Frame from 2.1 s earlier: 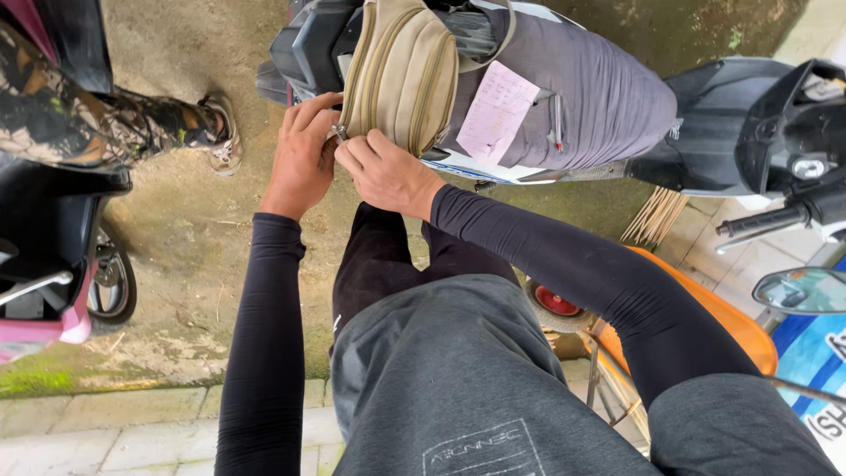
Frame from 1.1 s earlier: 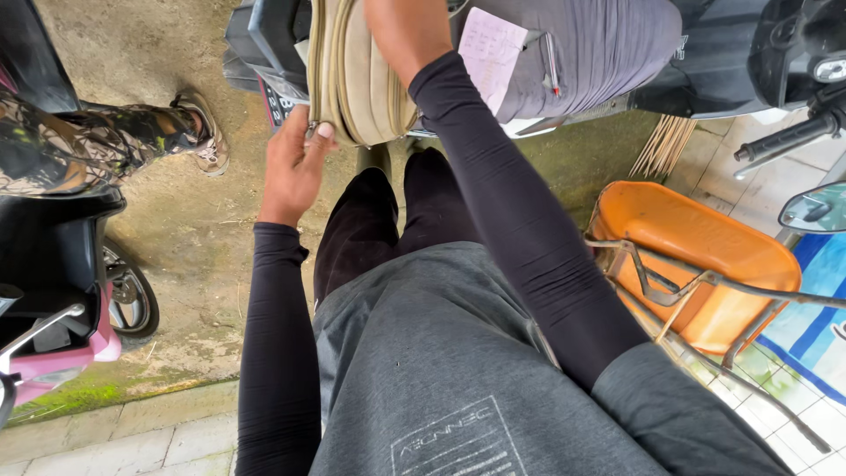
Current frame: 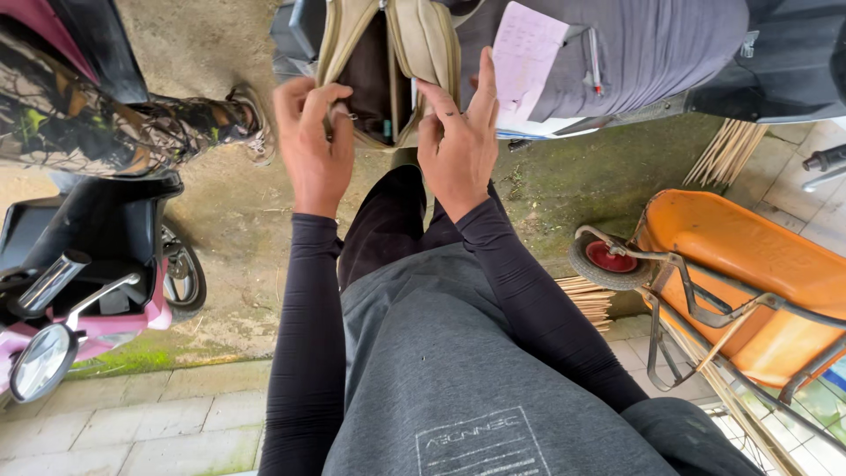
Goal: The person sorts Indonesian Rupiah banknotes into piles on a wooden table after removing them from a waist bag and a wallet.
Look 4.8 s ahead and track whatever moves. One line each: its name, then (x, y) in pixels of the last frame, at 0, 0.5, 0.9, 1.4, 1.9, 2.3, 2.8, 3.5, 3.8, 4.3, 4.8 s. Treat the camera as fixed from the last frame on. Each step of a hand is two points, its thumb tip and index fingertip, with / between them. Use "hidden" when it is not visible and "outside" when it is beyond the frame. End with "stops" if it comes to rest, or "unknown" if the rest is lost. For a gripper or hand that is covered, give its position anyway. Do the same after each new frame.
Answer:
beige waist bag: (386, 69) (376, 62) (361, 56) (370, 33) (383, 45) (385, 51) (392, 60) (394, 67) (397, 29) (415, 55) (401, 68)
small bunch of worn pink rupiah banknotes: hidden hidden hidden hidden hidden hidden hidden hidden (118, 203) (166, 163) (232, 176)
left hand: (338, 107)/(342, 86) (342, 121)/(322, 97) (349, 119)/(328, 91) (350, 108)/(356, 95) (360, 98)/(363, 68) (377, 79)/(371, 82) (395, 69)/(377, 74) (377, 104)/(378, 81) (376, 105)/(377, 89) (391, 107)/(385, 103) (382, 103)/(355, 83)
right hand: (429, 116)/(416, 89) (363, 121)/(373, 126) (363, 43)/(381, 41) (386, 76)/(398, 67) (409, 73)/(408, 62) (430, 80)/(417, 66) (434, 94)/(417, 79) (438, 98)/(430, 83) (341, 155)/(340, 105) (181, 170)/(200, 133) (249, 184)/(260, 140)

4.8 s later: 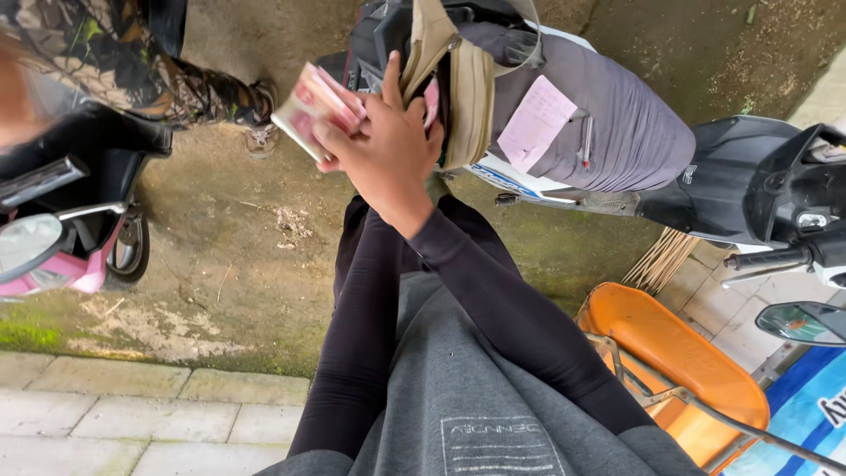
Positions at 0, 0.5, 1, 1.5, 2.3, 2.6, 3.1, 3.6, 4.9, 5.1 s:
beige waist bag: (452, 90) (435, 106) stops
stack of pink rupiah banknotes: (431, 100) (419, 101) (424, 119) (399, 113) (584, 252) (590, 267) (576, 275) (626, 301) (508, 368) (521, 382)
small bunch of worn pink rupiah banknotes: (319, 111) (543, 148) (605, 164) stops
left hand: (429, 111)/(413, 88) (438, 107)/(425, 73) (438, 111)/(437, 98) (417, 120)/(403, 85) (595, 281)/(608, 192) (623, 299)/(600, 205) (608, 298)/(578, 197) (655, 337)/(634, 219) (458, 349)/(488, 347) (517, 369)/(522, 351)
right hand: (324, 125)/(336, 99) (538, 159)/(539, 139) (600, 170)/(610, 165) (598, 163)/(616, 157) (589, 276)/(628, 220) (611, 281)/(624, 256) (601, 288)/(623, 273) (630, 300)/(645, 308) (568, 360)/(553, 344) (543, 379)/(534, 354)

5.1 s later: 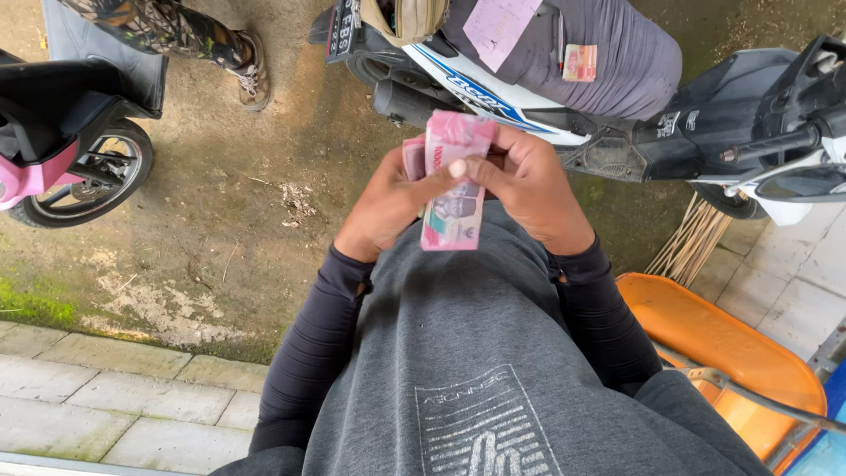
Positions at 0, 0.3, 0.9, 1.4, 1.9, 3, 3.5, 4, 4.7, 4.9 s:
stack of pink rupiah banknotes: (452, 180) (446, 153) (437, 115) (435, 180) (436, 201) (436, 157) (509, 118) (516, 89) (510, 100) (542, 70)
small bunch of worn pink rupiah banknotes: (579, 62) (579, 62) (579, 62) (579, 62) (579, 62) (579, 62) (579, 62) (569, 83) (603, 61) (599, 56)
left hand: (445, 158)/(455, 153) (446, 133)/(447, 128) (421, 83)/(451, 81) (398, 138)/(415, 148) (390, 155)/(426, 151) (450, 138)/(447, 139) (517, 90)/(520, 89) (526, 59)/(529, 66) (528, 63)/(530, 71) (576, 44)/(572, 45)
right hand: (470, 161)/(462, 140) (452, 139)/(453, 135) (468, 123)/(475, 140) (460, 169)/(439, 140) (449, 172)/(444, 166) (462, 156)/(471, 154) (525, 113)/(514, 119) (577, 78)/(598, 88) (614, 51)/(614, 59) (618, 33)/(607, 35)

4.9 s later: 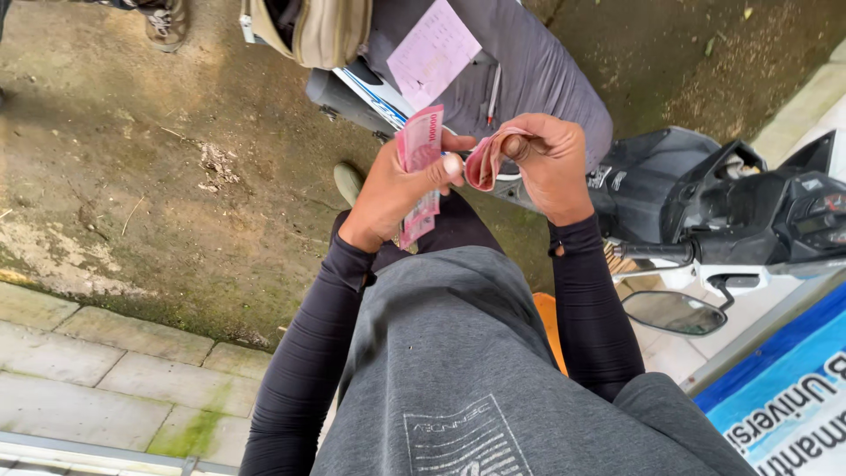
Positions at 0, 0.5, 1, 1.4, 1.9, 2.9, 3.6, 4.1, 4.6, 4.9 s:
stack of pink rupiah banknotes: (419, 172) (376, 190) (309, 163) (273, 242) (270, 273) (407, 168) (419, 230) (432, 235) (424, 201) (429, 195)
small bunch of worn pink rupiah banknotes: (489, 160) (435, 152) (373, 140) (346, 227) (346, 243) (460, 200) (501, 193) (489, 210) (486, 203) (487, 193)
left hand: (453, 159)/(458, 148) (397, 164)/(412, 146) (346, 164)/(324, 120) (304, 216)/(252, 182) (284, 254)/(233, 187) (406, 159)/(400, 126) (431, 211)/(420, 167) (453, 237)/(434, 173) (440, 193)/(423, 139) (447, 188)/(424, 132)
right hand: (510, 144)/(502, 138) (463, 140)/(471, 122) (391, 144)/(389, 114) (349, 205)/(335, 168) (338, 235)/(329, 209) (456, 192)/(452, 175) (498, 185)/(491, 175) (489, 199)/(482, 190) (488, 194)/(478, 183) (490, 186)/(479, 169)

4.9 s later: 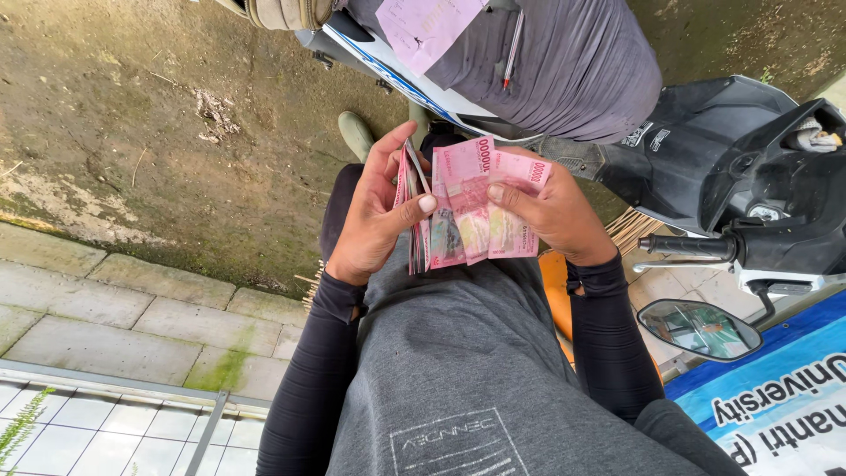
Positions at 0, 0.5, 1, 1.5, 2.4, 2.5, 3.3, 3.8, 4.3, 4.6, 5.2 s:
beige waist bag: (280, 13) (280, 13) (280, 13) (280, 13) (280, 13) (280, 13) outside outside outside outside outside
stack of pink rupiah banknotes: (415, 206) (426, 201) (428, 187) (426, 186) (426, 165) (412, 160) (78, 0) outside outside outside outside
small bunch of worn pink rupiah banknotes: (485, 201) (496, 191) (500, 184) (505, 178) (543, 154) (507, 158) hidden hidden hidden hidden hidden
left hand: (435, 201)/(411, 124) (441, 203)/(418, 117) (430, 192)/(417, 104) (441, 185)/(419, 101) (425, 144)/(413, 96) (411, 139)/(416, 90) outside outside outside outside outside
right hand: (489, 192)/(479, 168) (497, 177)/(488, 162) (500, 164)/(487, 149) (502, 159)/(492, 138) (527, 147)/(522, 124) (497, 146)/(492, 118) outside outside outside outside outside

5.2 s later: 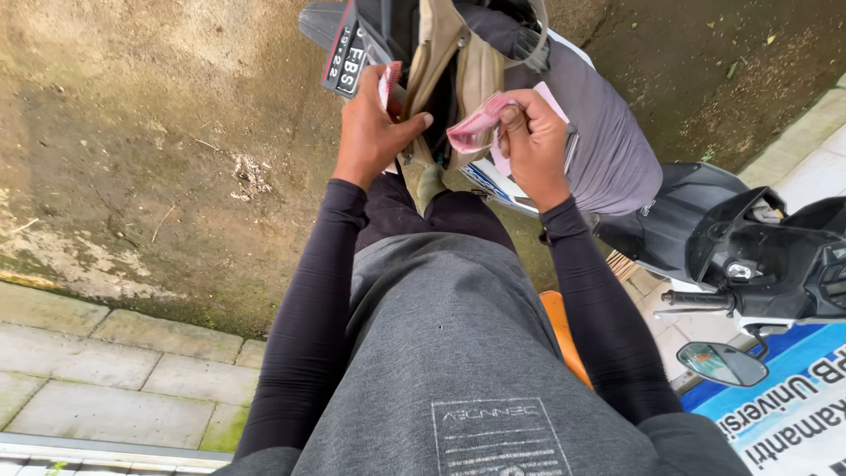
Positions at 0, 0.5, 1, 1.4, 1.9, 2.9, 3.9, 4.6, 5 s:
beige waist bag: (452, 79) (447, 113) stops
stack of pink rupiah banknotes: (387, 90) (489, 174) (518, 229) (534, 232) (521, 261) (573, 267) (566, 271) (534, 252) (514, 251)
small bunch of worn pink rupiah banknotes: hidden hidden hidden hidden hidden (591, 282) (612, 265) (628, 203) (622, 189)
folded pink rupiah banknotes: (478, 126) (530, 180) (568, 209) (598, 177) stops
left hand: (427, 116)/(391, 70) (524, 203)/(510, 148) (545, 229)/(532, 197) (543, 223)/(531, 181) (517, 252)/(521, 206) (589, 273)/(586, 238) (570, 258)/(568, 233) (534, 238)/(545, 231) (520, 244)/(523, 233)
right hand: (497, 110)/(490, 110) (554, 172)/(546, 181) (571, 214)/(562, 200) (597, 180)/(619, 164) (615, 286)/(637, 258) (598, 269)/(596, 258) (615, 256)/(615, 243) (636, 192)/(637, 188) (626, 176)/(653, 172)

